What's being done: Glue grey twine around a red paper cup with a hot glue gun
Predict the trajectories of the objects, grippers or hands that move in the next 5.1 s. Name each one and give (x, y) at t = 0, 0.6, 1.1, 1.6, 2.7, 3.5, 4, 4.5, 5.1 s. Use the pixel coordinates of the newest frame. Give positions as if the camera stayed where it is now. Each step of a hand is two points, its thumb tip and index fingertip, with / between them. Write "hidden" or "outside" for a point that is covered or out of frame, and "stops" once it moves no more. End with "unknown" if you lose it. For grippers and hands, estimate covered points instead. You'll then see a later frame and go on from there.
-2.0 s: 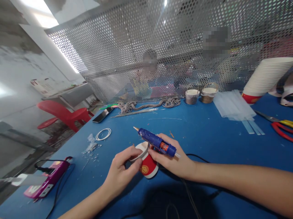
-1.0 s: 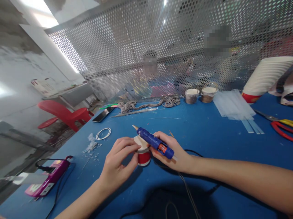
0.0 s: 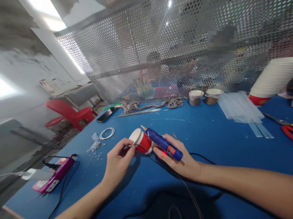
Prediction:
red paper cup: (142, 142) (138, 138) (138, 139) (138, 141) (139, 144) (139, 143) (145, 148) (150, 156) (150, 159)
blue hot glue gun: (163, 144) (159, 152) (158, 154) (160, 149) (161, 146) (160, 153) (161, 151) (162, 146) (161, 143)
grey twine strand: (138, 141) (136, 140) (136, 140) (135, 141) (135, 142) (136, 141) (141, 145) (146, 152) (146, 153)
left hand: (135, 146)/(137, 147) (134, 144)/(135, 145) (136, 144)/(136, 146) (135, 145)/(137, 146) (131, 147)/(137, 147) (134, 147)/(138, 147) (140, 151)/(144, 151) (144, 156)/(149, 158) (144, 157)/(147, 161)
right hand: (156, 151)/(158, 149) (153, 158)/(159, 162) (153, 159)/(158, 162) (154, 155)/(162, 159) (156, 152)/(165, 158) (154, 159)/(163, 164) (152, 158)/(156, 152) (156, 153)/(157, 150) (155, 152)/(157, 149)

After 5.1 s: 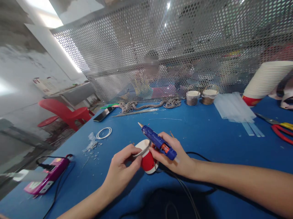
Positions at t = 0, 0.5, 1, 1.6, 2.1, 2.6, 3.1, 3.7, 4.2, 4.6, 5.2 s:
red paper cup: (147, 158) (145, 155) (145, 156) (143, 157) (144, 154) (146, 155) (147, 156) (143, 151) (133, 139) stops
blue hot glue gun: (158, 142) (159, 141) (159, 140) (155, 144) (156, 143) (157, 141) (158, 142) (156, 151) (158, 148) (154, 152) (156, 149)
grey twine strand: (143, 151) (143, 153) (140, 152) (142, 151) (141, 146) (144, 149) (143, 151) (138, 149) (131, 138) stops
left hand: (141, 155)/(144, 159) (138, 155)/(142, 161) (139, 155)/(141, 156) (136, 152)/(145, 149) (135, 149)/(140, 148) (139, 152)/(144, 154) (140, 154)/(146, 155) (138, 151)/(139, 156) (128, 142)/(129, 145) (130, 143)/(131, 146) (130, 143)/(131, 147)
right hand: (152, 150)/(154, 148) (152, 150)/(155, 148) (153, 148)/(156, 148) (153, 155)/(152, 149) (150, 153)/(151, 146) (151, 152)/(153, 148) (153, 152)/(154, 148) (150, 161)/(151, 155) (152, 154)/(157, 158) (151, 158)/(156, 160) (153, 156)/(157, 159)

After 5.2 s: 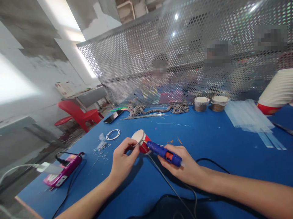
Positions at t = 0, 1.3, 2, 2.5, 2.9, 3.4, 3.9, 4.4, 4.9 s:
red paper cup: (142, 142) (143, 147) (143, 147) (145, 145) (146, 143) (151, 151) (155, 158) (153, 161) (152, 162)
blue hot glue gun: (163, 153) (164, 152) (164, 153) (163, 156) (169, 150) (164, 150) (165, 146) (163, 148) (168, 142)
grey twine strand: (140, 141) (139, 143) (139, 144) (141, 142) (142, 142) (150, 149) (150, 154) (149, 155) (148, 154)
left hand: (138, 145)/(139, 149) (135, 146)/(141, 148) (135, 147)/(141, 148) (138, 146)/(144, 147) (140, 145)/(144, 146) (149, 154)/(153, 155) (150, 156)/(153, 158) (149, 157)/(151, 160) (144, 155)/(147, 161)
right hand: (160, 160)/(165, 163) (160, 157)/(167, 162) (159, 158)/(168, 163) (159, 163)/(166, 167) (159, 158)/(165, 158) (158, 157)/(160, 152) (159, 154)/(161, 150) (159, 157)/(159, 152) (162, 151)/(160, 146)

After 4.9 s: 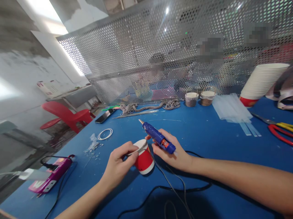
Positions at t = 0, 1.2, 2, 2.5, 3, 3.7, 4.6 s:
red paper cup: (144, 158) (137, 147) (134, 141) (135, 144) stops
blue hot glue gun: (158, 137) (160, 142) (155, 154) (156, 150) (155, 152) (156, 151) (156, 148)
grey twine strand: (140, 151) (135, 144) (132, 141) stops
left hand: (136, 152)/(140, 158) (130, 146)/(133, 150) (131, 144)/(132, 148) (130, 145)/(132, 147) stops
right hand: (153, 147)/(151, 142) (153, 148)/(155, 148) (152, 161)/(156, 162) (152, 156)/(157, 160) stops

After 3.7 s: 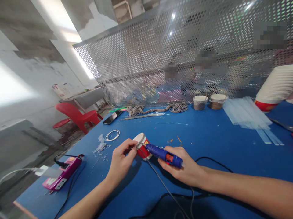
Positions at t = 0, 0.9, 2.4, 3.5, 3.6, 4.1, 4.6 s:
red paper cup: (142, 147) (143, 147) (155, 158) (154, 162) (153, 161) (152, 159) (151, 155)
blue hot glue gun: (164, 155) (165, 152) (164, 146) (164, 146) (166, 144) (164, 144) (162, 150)
grey twine strand: (139, 144) (139, 143) (151, 153) (150, 153) (149, 153) (150, 152) (150, 154)
left hand: (137, 146)/(141, 149) (136, 147)/(140, 150) (151, 157)/(154, 159) (148, 155)/(151, 161) (147, 154)/(150, 161) (145, 152)/(150, 152) (148, 156)/(152, 156)
right hand: (160, 160)/(166, 164) (160, 160)/(168, 164) (158, 153)/(159, 150) (159, 154)/(160, 150) (160, 151)/(162, 149) (161, 155)/(161, 150) (159, 159)/(159, 152)

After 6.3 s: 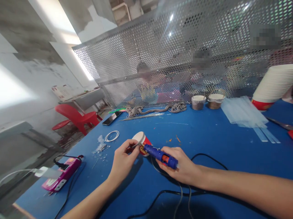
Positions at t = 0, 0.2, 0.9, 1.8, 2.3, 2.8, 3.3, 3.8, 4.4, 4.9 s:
red paper cup: (142, 144) (142, 144) (142, 143) (142, 146) (142, 147) (141, 142) (139, 139) (142, 140) (145, 152) (145, 153)
blue hot glue gun: (161, 156) (162, 151) (161, 154) (164, 147) (164, 146) (169, 144) (171, 146) (155, 139) (151, 141) (152, 138)
grey twine strand: (140, 142) (140, 141) (140, 140) (138, 142) (139, 142) (136, 139) (134, 138) (138, 141) (139, 144) (140, 146)
left hand: (140, 146)/(141, 147) (140, 146)/(142, 145) (140, 146)/(143, 144) (136, 147)/(142, 145) (135, 147)/(141, 147) (133, 145)/(137, 144) (134, 146)/(136, 141) (139, 146)/(142, 143) (140, 146)/(146, 144) (142, 147)/(144, 147)
right hand: (159, 162)/(165, 164) (159, 159)/(165, 161) (159, 160)/(165, 162) (160, 154)/(167, 159) (160, 154)/(168, 159) (163, 149)/(169, 153) (165, 151)/(166, 149) (149, 146)/(153, 143) (145, 149)/(149, 146) (146, 147)/(150, 145)

